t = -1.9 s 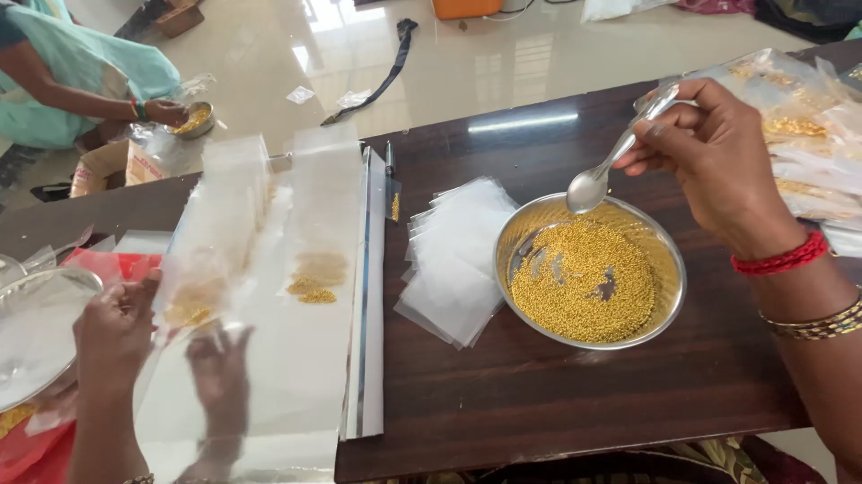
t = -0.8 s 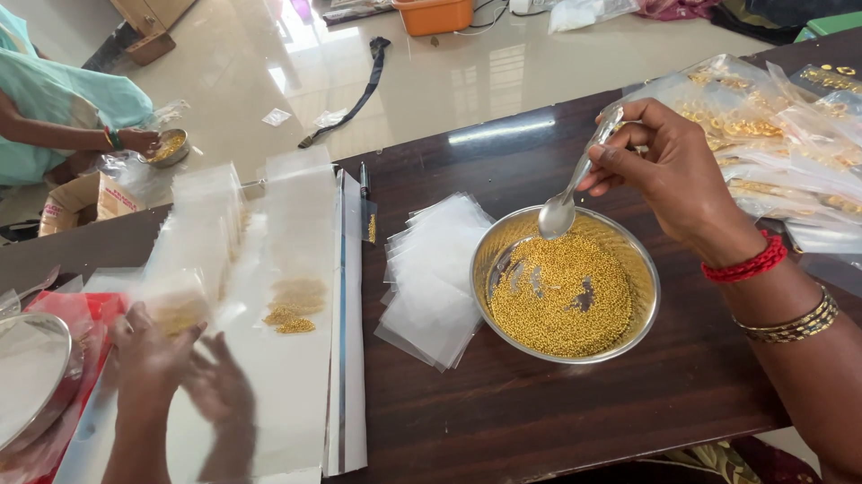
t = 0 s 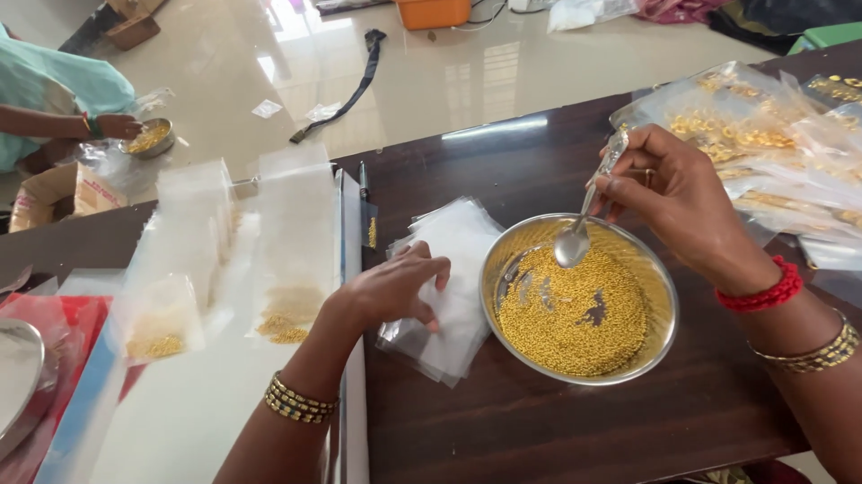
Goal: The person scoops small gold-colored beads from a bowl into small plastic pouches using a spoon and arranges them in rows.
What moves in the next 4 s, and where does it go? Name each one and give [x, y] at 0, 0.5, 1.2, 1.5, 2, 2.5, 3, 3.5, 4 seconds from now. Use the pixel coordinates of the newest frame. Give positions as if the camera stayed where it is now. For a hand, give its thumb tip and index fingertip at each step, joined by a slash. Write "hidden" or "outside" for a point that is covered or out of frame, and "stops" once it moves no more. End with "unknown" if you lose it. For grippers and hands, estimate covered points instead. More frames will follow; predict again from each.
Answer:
steel spoon: [590, 202] [603, 213] [551, 233] [583, 220] [571, 222] [560, 233] [555, 236] [586, 236] [585, 212]
small clear plastic pouch: hidden [432, 257] [494, 247] [535, 236] [530, 242] [519, 245] [516, 252] [509, 249] [503, 254]
left hand: [434, 337]/[438, 288] [418, 244]/[418, 256] [474, 237]/[469, 218] [462, 201]/[465, 189] [520, 254]/[513, 223] [502, 270]/[509, 239] [495, 271]/[507, 223] [476, 251]/[485, 218] [463, 245]/[476, 227]
right hand: [605, 180]/[605, 164] [605, 188]/[601, 135] [553, 272]/[531, 243] [561, 248]/[564, 235] [548, 259]/[563, 248] [538, 271]/[549, 256] [533, 276]/[545, 259] [563, 218]/[555, 207] [583, 198]/[577, 138]

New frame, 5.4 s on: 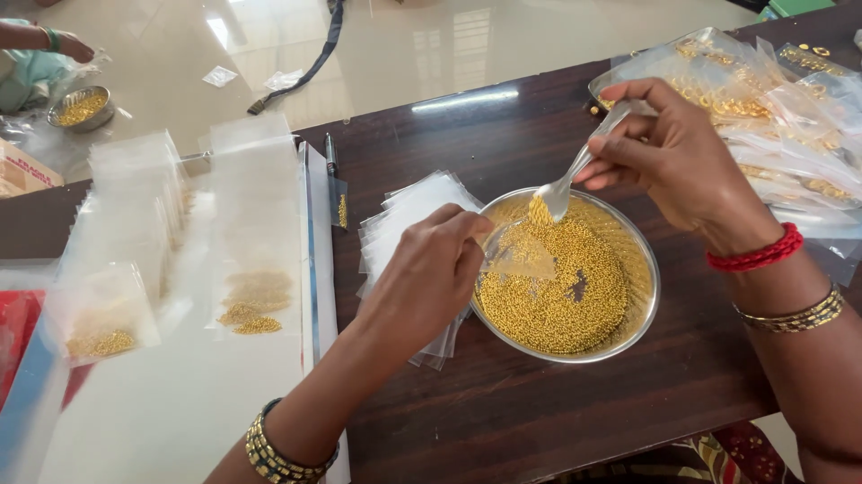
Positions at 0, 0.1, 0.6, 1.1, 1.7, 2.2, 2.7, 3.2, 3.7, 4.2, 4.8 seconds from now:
steel spoon: [582, 161] [584, 156] [574, 166] [571, 173] [569, 190] [596, 161] [579, 181] [575, 184] [572, 181] [568, 191] [577, 195]
small clear plastic pouch: [519, 251] [522, 251] [527, 260] [525, 261] [529, 262] [547, 283] [106, 346] [120, 325] [127, 311] [119, 325] [119, 325]
left hand: [476, 242]/[488, 233] [481, 242]/[492, 231] [491, 248]/[496, 237] [493, 248]/[497, 242] [494, 248]/[497, 245] [496, 258]/[500, 255] [92, 325]/[111, 319] [71, 297]/[73, 334] [164, 331]/[67, 297] [299, 260]/[266, 220] [446, 318]/[434, 253]
right hand: [605, 134]/[602, 95] [612, 125]/[615, 86] [595, 146]/[601, 93] [590, 160]/[604, 95] [593, 175]/[617, 113] [610, 153]/[637, 90] [592, 174]/[605, 112] [587, 175]/[597, 115] [582, 177]/[591, 115] [576, 185]/[574, 125] [581, 192]/[581, 131]

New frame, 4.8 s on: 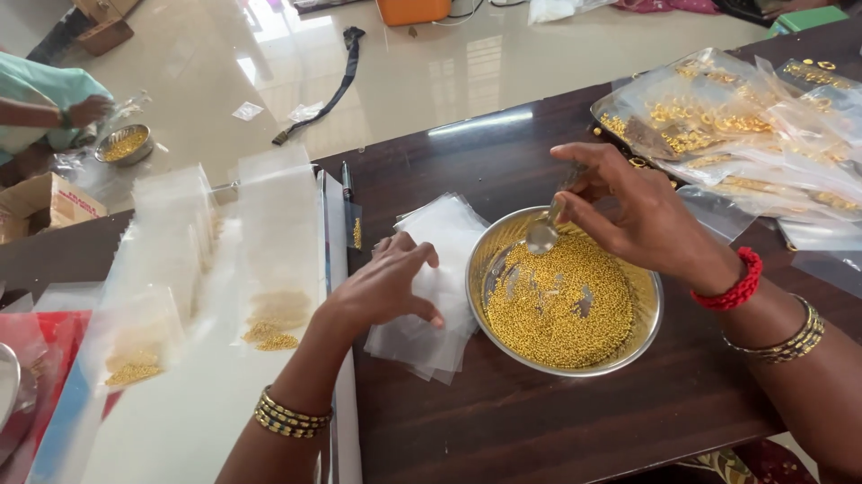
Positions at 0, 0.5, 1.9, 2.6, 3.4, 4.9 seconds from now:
steel spoon: [556, 210] [552, 217] [547, 218] [563, 244] [563, 212] [519, 267]
small clear plastic pouch: hidden [383, 322] [493, 184] [517, 222] [503, 237] [479, 251]
left hand: [442, 329]/[431, 267] [410, 289]/[403, 286] [454, 186]/[448, 169] [521, 226]/[527, 202] [466, 232]/[479, 214] [438, 228]/[457, 222]
right hand: [560, 207]/[556, 151] [562, 213]/[547, 164] [553, 220]/[533, 209] [540, 243]/[536, 237] [553, 212]/[546, 207] [511, 246]/[488, 224]

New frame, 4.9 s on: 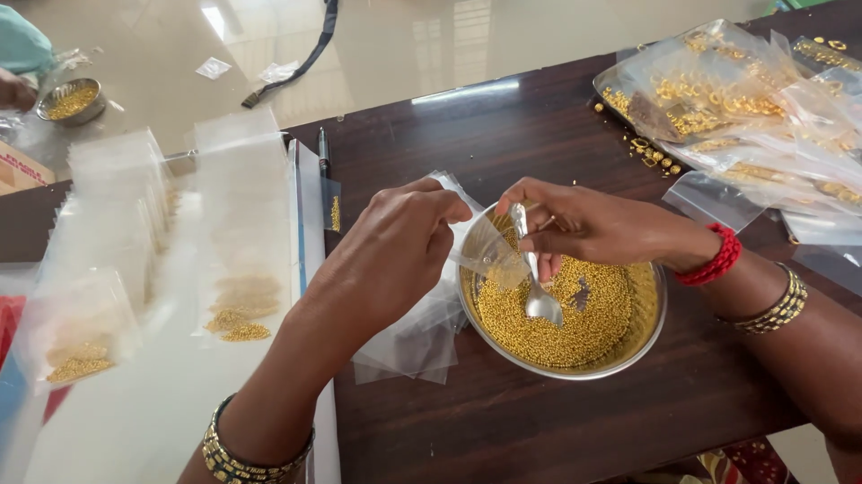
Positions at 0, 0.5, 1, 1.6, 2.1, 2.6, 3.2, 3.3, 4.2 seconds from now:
steel spoon: [531, 265] [537, 235] [555, 183] [566, 156] [559, 167] [559, 170] [605, 159] [616, 134] [582, 171]
small clear plastic pouch: [490, 250] [502, 254] [518, 260] [523, 266] [534, 274] [533, 272] [535, 275] [533, 278] [233, 337]
left hand: [444, 223]/[465, 216] [457, 227]/[476, 220] [467, 226]/[477, 223] [474, 231]/[486, 232] [489, 247]/[494, 246] [490, 244]/[491, 254] [480, 246]/[489, 245] [477, 247]/[482, 249] [213, 322]/[207, 309]
right hand: [523, 242]/[496, 215] [533, 210]/[512, 182] [566, 147]/[552, 124] [591, 115]/[585, 83] [585, 133]/[581, 83] [579, 152]/[585, 84] [644, 123]/[687, 65] [657, 99]/[700, 42] [609, 140]/[621, 82]

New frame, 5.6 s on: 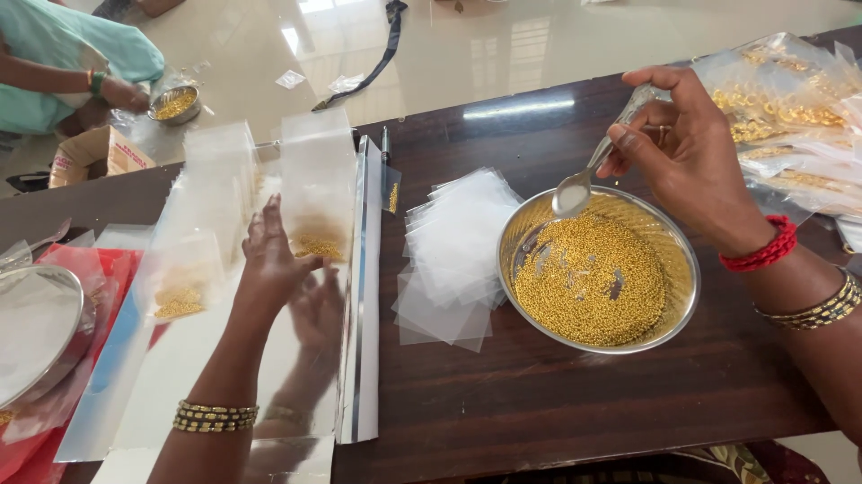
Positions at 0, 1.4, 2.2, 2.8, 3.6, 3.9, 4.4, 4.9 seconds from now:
steel spoon: [599, 155] [585, 181] [565, 192] [566, 194] [573, 178] stops
small clear plastic pouch: [318, 229] [320, 208] stops
left hand: [327, 262]/[270, 192] [474, 240]/[466, 197] [532, 236]/[524, 237] [530, 239]/[524, 238] [531, 245]/[524, 235] [531, 245]/[533, 223] [537, 242]/[550, 223] [540, 239]/[542, 226]
right hand: [617, 135]/[625, 80] [589, 158]/[583, 123] [571, 174]/[558, 138] [574, 167]/[563, 140] [587, 147]/[583, 120] stops

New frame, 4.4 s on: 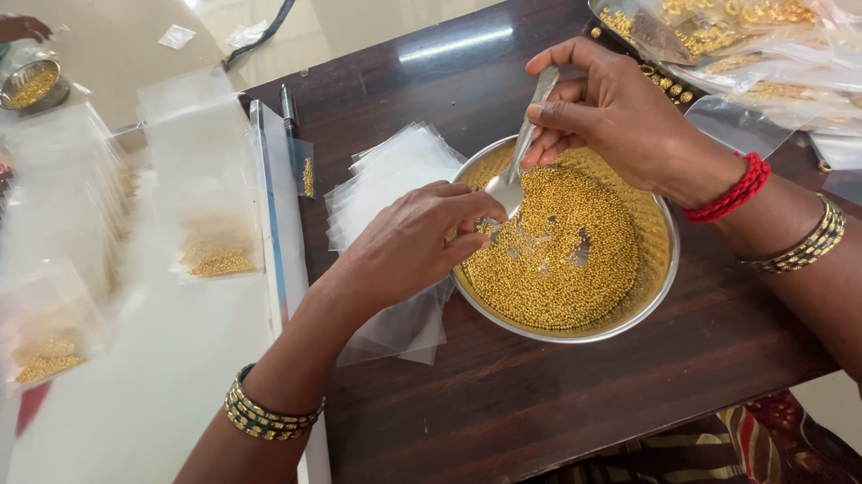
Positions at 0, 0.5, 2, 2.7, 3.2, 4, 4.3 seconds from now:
steel spoon: [521, 148] [521, 151] [525, 162] [532, 152] [532, 168] [534, 193] [536, 192]
left hand: [488, 241]/[500, 215] [490, 237]/[492, 219] [432, 119]/[431, 129] [528, 66]/[546, 4] [458, 161]/[463, 153] [487, 183]/[485, 189] [488, 184]/[489, 191]
right hand: [536, 107]/[530, 74] [537, 109]/[531, 76] [536, 115]/[526, 92] [544, 113]/[528, 82] [533, 144]/[510, 103] [543, 171]/[501, 132] [544, 170]/[502, 129]

